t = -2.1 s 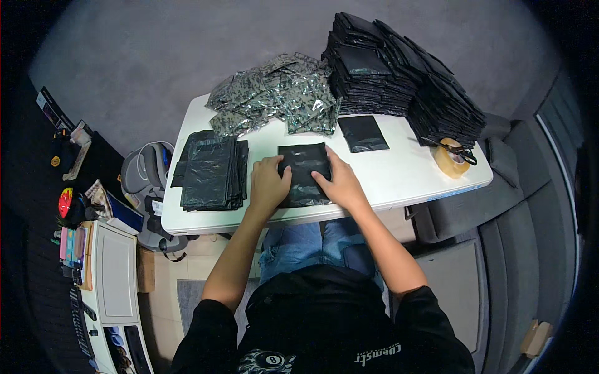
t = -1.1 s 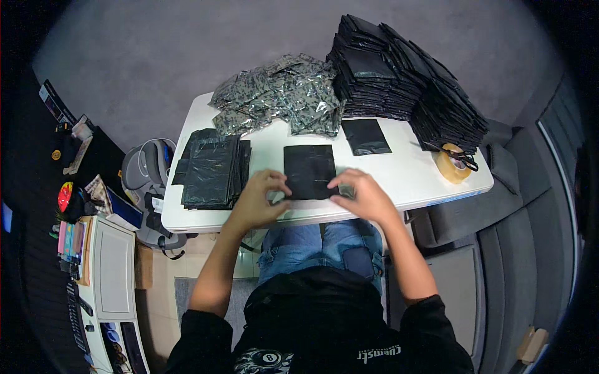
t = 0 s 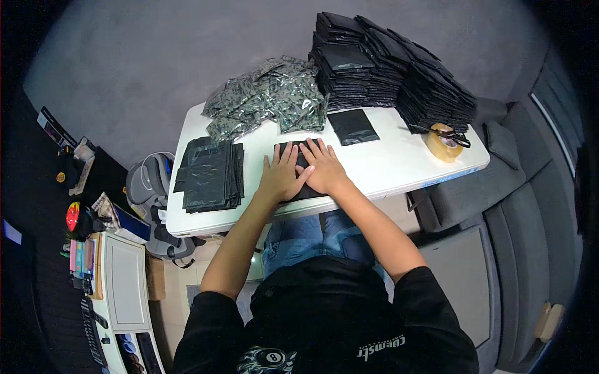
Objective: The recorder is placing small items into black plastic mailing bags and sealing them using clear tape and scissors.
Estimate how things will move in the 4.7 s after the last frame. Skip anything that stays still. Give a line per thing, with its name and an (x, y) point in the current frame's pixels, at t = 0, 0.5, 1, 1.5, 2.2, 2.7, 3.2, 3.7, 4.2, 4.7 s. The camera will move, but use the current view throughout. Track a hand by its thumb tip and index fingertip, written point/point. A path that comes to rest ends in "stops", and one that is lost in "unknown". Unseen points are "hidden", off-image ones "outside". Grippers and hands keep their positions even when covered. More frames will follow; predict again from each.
short strip of clear tape: hidden hidden hidden (475, 172) (473, 173) (403, 190) (333, 218) (330, 222) (288, 142) hidden
left hand: (312, 170)/(293, 146) (294, 169)/(284, 146) (318, 137)/(309, 152) (467, 168)/(465, 178) (461, 177)/(461, 179) (392, 168)/(399, 198) (324, 205)/(330, 222) (322, 216)/(325, 222) (300, 183)/(292, 147) (315, 169)/(303, 133)
right hand: (298, 168)/(304, 144) (308, 186)/(316, 155) (411, 188)/(414, 196) (480, 169)/(482, 177) (491, 170)/(489, 171) (414, 194)/(416, 186) (349, 226)/(343, 218) (344, 231)/(339, 222) (311, 192)/(307, 157) (303, 176)/(300, 146)

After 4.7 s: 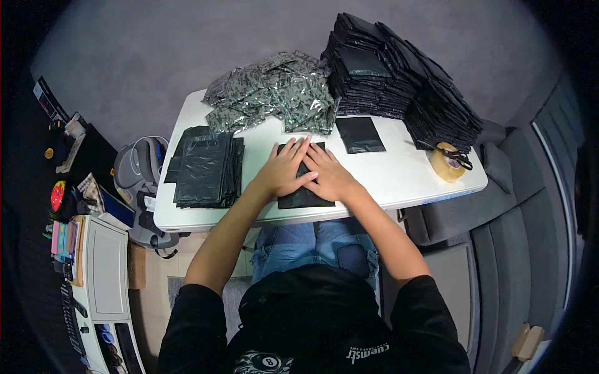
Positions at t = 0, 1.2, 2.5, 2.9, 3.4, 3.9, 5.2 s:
left hand: (315, 176)/(306, 136) (289, 213)/(292, 176) (286, 177)/(282, 158) (286, 172)/(281, 158) (295, 171)/(289, 160) (294, 175)/(282, 160) (309, 198)/(301, 168)
right hand: (301, 182)/(301, 149) (331, 205)/(320, 197) (330, 178)/(337, 185) (329, 177)/(337, 183) (330, 177)/(337, 183) (330, 178)/(338, 186) (323, 179)/(332, 167)

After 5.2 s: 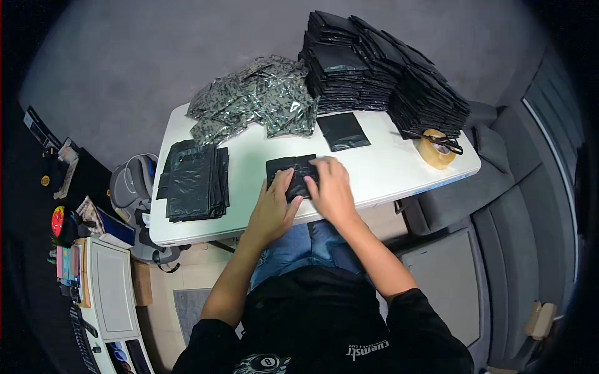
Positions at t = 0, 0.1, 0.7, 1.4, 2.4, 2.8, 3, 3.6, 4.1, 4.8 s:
black plastic mailing bag: (294, 178) (295, 178) (295, 178) (295, 178) (295, 178) (296, 178) (295, 178) (296, 177) (295, 177) (293, 160)
left hand: (299, 199)/(289, 170) (299, 198)/(286, 166) (272, 172)/(282, 164) (283, 162)/(297, 178) (284, 160)/(296, 180) (281, 147)/(287, 170) (279, 160)/(279, 157) (305, 199)/(294, 173) (303, 180)/(289, 157) (278, 157)/(277, 149)
right hand: (312, 179)/(320, 166) (298, 190)/(303, 162) unknown

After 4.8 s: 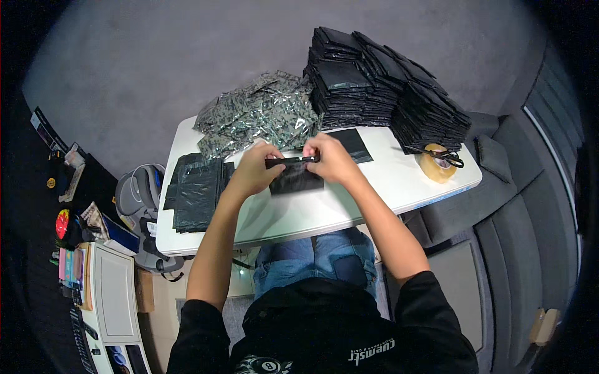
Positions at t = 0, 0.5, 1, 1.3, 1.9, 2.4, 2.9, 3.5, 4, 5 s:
black plastic mailing bag: (295, 175) (297, 188) (294, 188) (294, 188) (313, 192) (344, 143) stops
roll of clear packing tape: (437, 164) (437, 164) (437, 164) (437, 164) (437, 164) (437, 164) (437, 164) (437, 162) (433, 164) (382, 171)
black-handled scissors: (439, 154) (439, 154) (439, 154) (439, 154) (439, 154) (439, 154) (439, 154) (436, 155) (430, 154) (378, 159)
left hand: (281, 172)/(280, 164) (303, 201)/(291, 175) (305, 195)/(287, 173) (299, 198)/(280, 177) (296, 194)/(288, 175) (329, 143)/(326, 132) (334, 154)/(331, 141) (410, 162)/(406, 154) (414, 163)/(412, 160) (359, 169)/(357, 169)
right hand: (311, 171)/(310, 162) (299, 195)/(300, 175) (293, 196)/(297, 172) (302, 198)/(309, 173) (325, 189)/(331, 165) (362, 143)/(364, 131) (368, 157)/(371, 144) (447, 168)/(450, 157) (437, 164)/(438, 152) (384, 173)/(387, 163)

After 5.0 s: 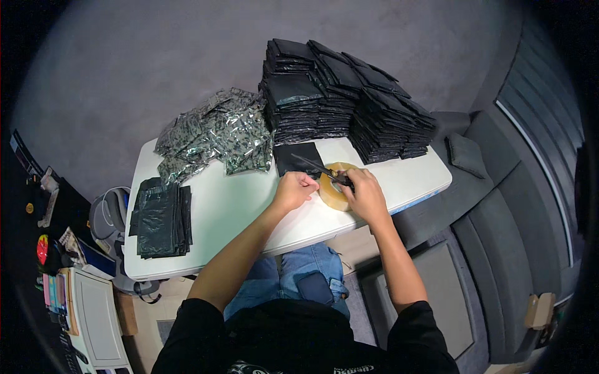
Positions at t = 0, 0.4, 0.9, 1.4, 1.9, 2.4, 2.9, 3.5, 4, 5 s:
black plastic mailing bag: (298, 157) (298, 157) (298, 157) (302, 156) (300, 154) (305, 90) (301, 79) (295, 81) stops
folded black mailing packet: hidden hidden hidden hidden (303, 164) (308, 104) hidden hidden hidden hidden
roll of clear packing tape: (340, 186) (337, 188) (336, 188) (335, 189) (337, 188) (337, 188) (337, 188) (336, 188) (334, 189) (326, 174)
black-handled scissors: (333, 175) (327, 178) (328, 180) (330, 183) (333, 183) (333, 183) (333, 183) (329, 183) (328, 172) (319, 159)
left hand: (317, 185)/(316, 185) (310, 190)/(310, 186) (285, 161)/(274, 176) (299, 156)/(282, 169) (297, 151)/(291, 155) (297, 96)/(287, 96) (286, 95)/(269, 84) (279, 179)/(276, 177) (312, 190)/(309, 182) (275, 195)/(272, 189)
right hand: (341, 188)/(345, 177) (337, 190)/(340, 177) (332, 189)/(336, 177) (334, 190)/(330, 176) (311, 156)/(328, 163) (324, 90)/(328, 94) (326, 103)/(329, 92) (337, 182)/(334, 166) (335, 185)/(339, 177) (322, 169)/(328, 165)

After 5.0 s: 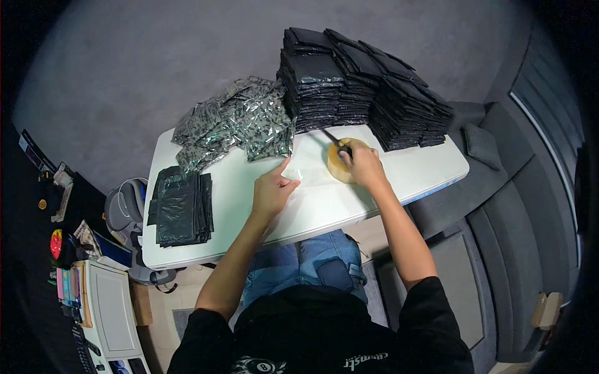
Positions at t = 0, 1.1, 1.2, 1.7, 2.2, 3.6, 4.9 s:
roll of clear packing tape: (347, 161) (348, 156) (346, 155) (335, 159) (352, 149) stops
black-handled scissors: (341, 146) (337, 142) (333, 144) (330, 152) (348, 134) (347, 132) (302, 201)
left hand: (297, 182)/(294, 175) (283, 185)/(276, 186) (271, 177)/(266, 179) (254, 159)/(250, 161) (261, 177)/(253, 182) (234, 178)/(233, 183) (240, 183)/(241, 185)
right hand: (343, 155)/(349, 152) (335, 149)/(345, 147) (335, 150)/(343, 146) (336, 159)/(341, 151) (349, 140)/(357, 139) (346, 144)/(348, 139) (330, 198)/(324, 186)

